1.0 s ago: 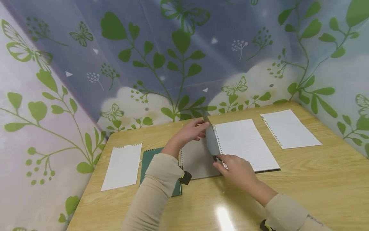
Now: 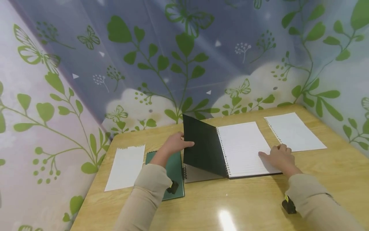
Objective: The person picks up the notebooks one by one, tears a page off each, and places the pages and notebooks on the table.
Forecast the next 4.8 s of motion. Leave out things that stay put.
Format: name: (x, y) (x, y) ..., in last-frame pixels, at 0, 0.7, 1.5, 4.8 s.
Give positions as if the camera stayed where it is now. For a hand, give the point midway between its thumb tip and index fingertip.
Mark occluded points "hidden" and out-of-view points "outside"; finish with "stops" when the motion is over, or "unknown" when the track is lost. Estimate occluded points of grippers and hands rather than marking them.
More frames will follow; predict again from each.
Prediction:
left hand: (189, 137) (181, 153) (202, 154) unknown
right hand: (263, 151) (260, 151) (259, 138) unknown

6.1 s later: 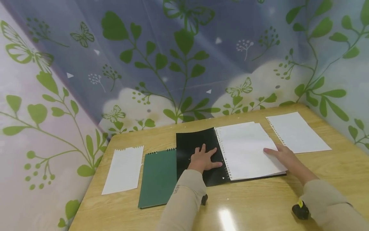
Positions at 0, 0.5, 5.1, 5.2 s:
large white lined page: (250, 151) (249, 150) (348, 192) (348, 192)
left hand: (217, 153) (217, 154) (176, 152) (176, 153)
right hand: (263, 145) (265, 153) unknown

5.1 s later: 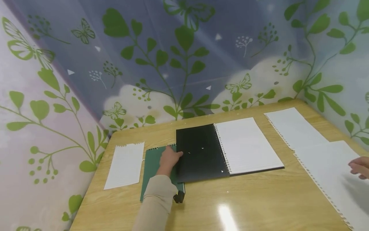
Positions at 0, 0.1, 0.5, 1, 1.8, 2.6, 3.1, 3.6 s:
black spiral notebook: (223, 150) (223, 150) (222, 149) (226, 148) (239, 141) (243, 138) (246, 141) (246, 144)
left hand: (177, 148) (177, 149) (177, 145) (186, 135) (227, 146) (233, 155) (234, 158) (235, 159)

